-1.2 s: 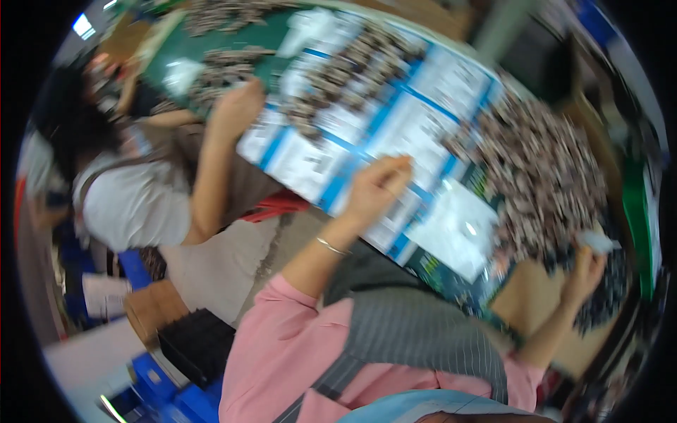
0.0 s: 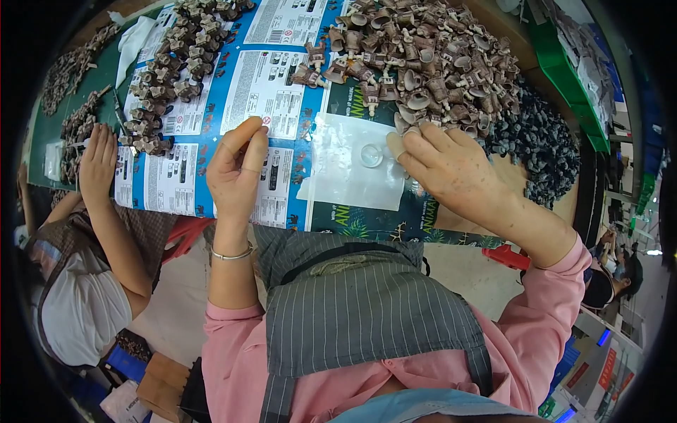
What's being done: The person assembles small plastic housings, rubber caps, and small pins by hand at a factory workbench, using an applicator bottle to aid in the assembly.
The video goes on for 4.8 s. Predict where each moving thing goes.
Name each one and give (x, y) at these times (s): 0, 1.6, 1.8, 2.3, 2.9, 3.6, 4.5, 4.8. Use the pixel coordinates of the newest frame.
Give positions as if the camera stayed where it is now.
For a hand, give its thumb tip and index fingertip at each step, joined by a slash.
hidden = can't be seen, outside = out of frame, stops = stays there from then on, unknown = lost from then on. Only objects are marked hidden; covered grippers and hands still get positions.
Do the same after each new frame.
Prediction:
small white applicator bottle: hidden (434, 153) (448, 148) (541, 35) hidden hidden hidden hidden
bunch of gray and black leg pieces: hidden hidden hidden hidden hidden hidden (494, 139) (472, 148)
left hand: (262, 139)/(258, 121) (283, 121)/(283, 106) (294, 94)/(296, 80) (304, 113)/(303, 98) (311, 122)/(306, 113) (298, 135)/(299, 122) (231, 145)/(234, 113) (225, 146)/(233, 114)
right hand: (423, 167)/(399, 140) (428, 166)/(420, 138) (425, 160)/(424, 130) (509, 26)/(518, 28) (499, 14)/(515, 19) (452, 182)/(450, 169) (505, 143)/(509, 133) (485, 161)/(487, 148)

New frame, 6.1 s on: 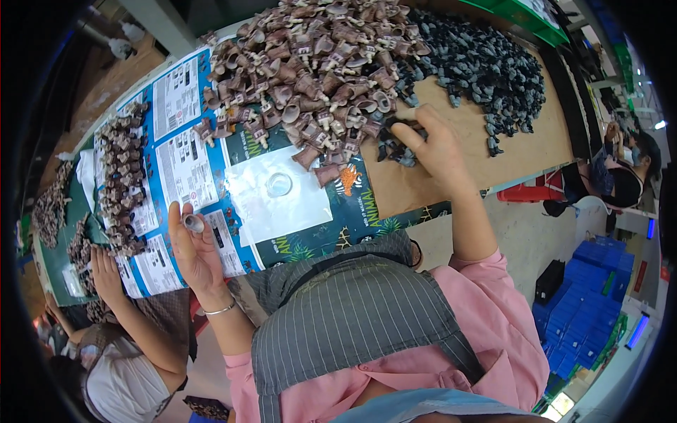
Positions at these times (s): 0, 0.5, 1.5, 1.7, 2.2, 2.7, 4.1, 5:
brown plastic torso housing: (194, 223) (197, 216) (243, 206) (250, 205) (256, 197) (257, 193) hidden hidden
gray and black leg piece: hidden (350, 186) (290, 175) (284, 180) (289, 173) (266, 188) hidden hidden
bunch of gray and black leg pieces: (400, 143) (417, 143) stops
left hand: (178, 231)/(173, 203) (186, 229)/(179, 203) (234, 212)/(227, 196) (243, 212)/(235, 195) (249, 204)/(243, 189) (243, 199)/(244, 183) (241, 209)/(223, 190) (212, 241)/(202, 239)
right hand: (396, 129)/(400, 119) (361, 192)/(356, 181) (310, 188)/(311, 174) (305, 191)/(305, 182) (307, 187)/(310, 177) (280, 205)/(279, 189) (226, 212)/(215, 210) (164, 210)/(161, 199)

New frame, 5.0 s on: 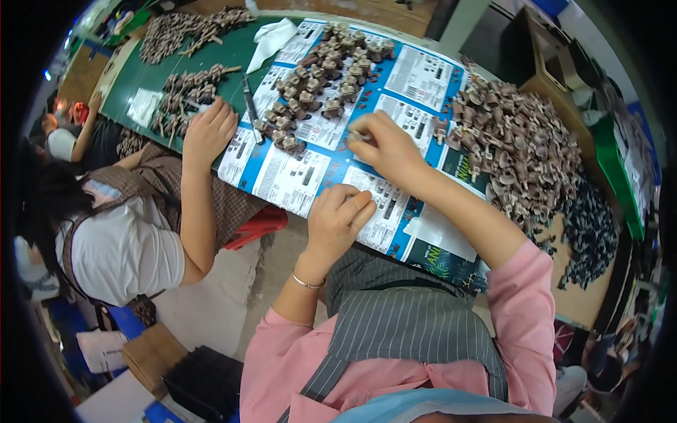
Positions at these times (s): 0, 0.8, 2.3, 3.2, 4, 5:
brown plastic torso housing: hidden hidden (381, 166) (408, 192) (454, 215) hidden
gray and black leg piece: hidden hidden (496, 248) (470, 211) (470, 214) hidden
left hand: (367, 205)/(365, 196) (433, 137)/(433, 116) (372, 173)/(372, 152) (400, 202)/(402, 174) (444, 214)/(448, 199) (398, 211)/(400, 188)
right hand: (354, 145)/(357, 133) (487, 274)/(493, 268) (496, 259)/(507, 254) (477, 231)/(476, 221) (473, 229)/(484, 221) (397, 204)/(398, 198)

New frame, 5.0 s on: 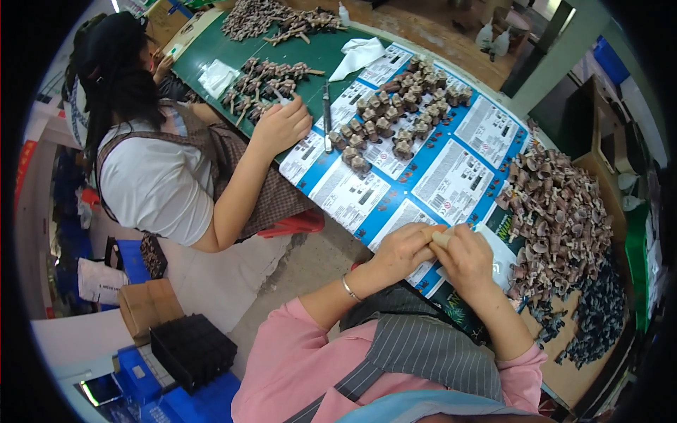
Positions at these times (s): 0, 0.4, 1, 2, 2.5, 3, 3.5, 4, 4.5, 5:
brown plastic torso housing: hidden hidden hidden (471, 217) (462, 223) (457, 228) (452, 234) (462, 246) (478, 259) (462, 247)
gray and black leg piece: hidden hidden hidden hidden hidden (523, 319) (501, 268) (500, 267) (503, 269) (476, 252)
left hand: (435, 250)/(442, 229) (437, 249)/(442, 224) (393, 244)/(391, 221) (468, 212)/(481, 203) (451, 221)/(469, 216) (445, 233)/(465, 219) (443, 242)/(452, 219) (454, 252)/(464, 230) (471, 261)/(480, 243) (455, 245)/(461, 225)
right hand: (436, 244)/(439, 238) (436, 245)/(438, 237) (392, 159)/(396, 154) (530, 326)/(543, 313) (523, 323)/(528, 316) (521, 331)/(529, 329) (499, 286)/(510, 282) (497, 285)/(507, 279) (499, 284)/(509, 281) (468, 270)/(479, 267)

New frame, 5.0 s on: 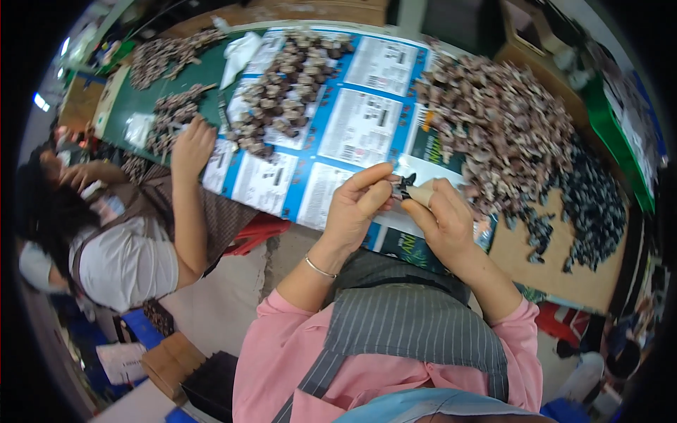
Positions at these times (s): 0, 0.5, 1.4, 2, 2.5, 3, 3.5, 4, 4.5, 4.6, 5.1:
brown plastic torso housing: (394, 187) (372, 186) hidden hidden hidden hidden hidden hidden hidden hidden hidden
brown plastic torso housing: hidden hidden hidden hidden hidden hidden (416, 149) (369, 148) (365, 174) (376, 176) (380, 178)
gray and black leg piece: (406, 186) (380, 184) hidden hidden hidden hidden hidden hidden hidden hidden hidden
gray and black leg piece: hidden hidden hidden hidden hidden (521, 220) (521, 220) (521, 220) (498, 229) (484, 217) (447, 191)
left hand: (384, 187)/(384, 165) (379, 194)/(375, 168) (384, 197)/(375, 169) (317, 189)/(307, 177) (329, 186)/(328, 170) (425, 164)/(439, 150) (420, 158)/(413, 131) (373, 162)/(367, 135) (364, 186)/(360, 161) (372, 189)/(369, 163) (373, 189)/(373, 164)
right hand: (406, 208)/(417, 200) (387, 200)/(394, 191) (377, 192)/(371, 180) (301, 153)/(299, 143) (344, 228)/(347, 215) (507, 242)/(515, 232) (529, 226)/(537, 219) (502, 250)/(509, 239) (488, 244)/(497, 238) (480, 231)/(487, 222) (451, 209)/(457, 200)

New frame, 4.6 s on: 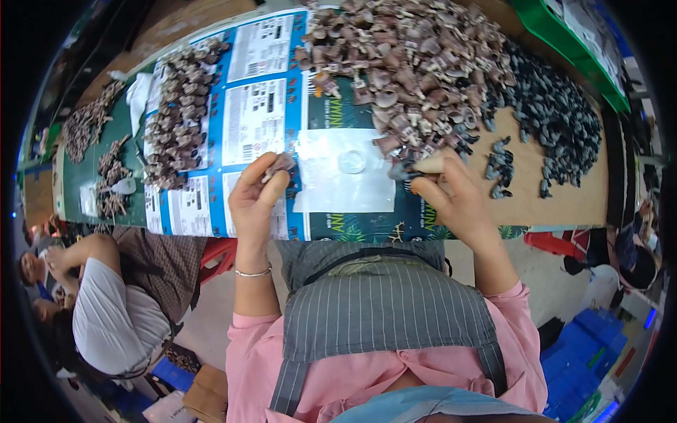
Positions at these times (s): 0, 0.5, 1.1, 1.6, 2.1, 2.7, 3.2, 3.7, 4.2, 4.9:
brown plastic torso housing: (282, 164) (285, 165) (311, 169) (290, 177) (272, 177) hidden hidden (271, 191) (286, 147) (290, 135)
gray and black leg piece: (403, 170) (349, 155) (324, 163) (273, 182) hidden hidden hidden hidden (261, 166) (265, 151)
left hand: (283, 179)/(271, 154) (281, 179)/(274, 154) (301, 181)/(298, 155) (278, 179)/(279, 158) (280, 180)/(262, 157) (297, 185)/(285, 164) (296, 187)/(284, 165) (293, 189)/(264, 159) (280, 197)/(237, 176) (269, 200)/(238, 184)
right hand: (415, 184)/(419, 171) (372, 170)/(374, 159) (353, 177)/(357, 162) (304, 190)/(303, 179) (293, 193)/(300, 191) (284, 186)/(267, 179) (286, 187)/(267, 181) (279, 185)/(267, 179) (290, 143)/(285, 133) (293, 115)/(292, 116)

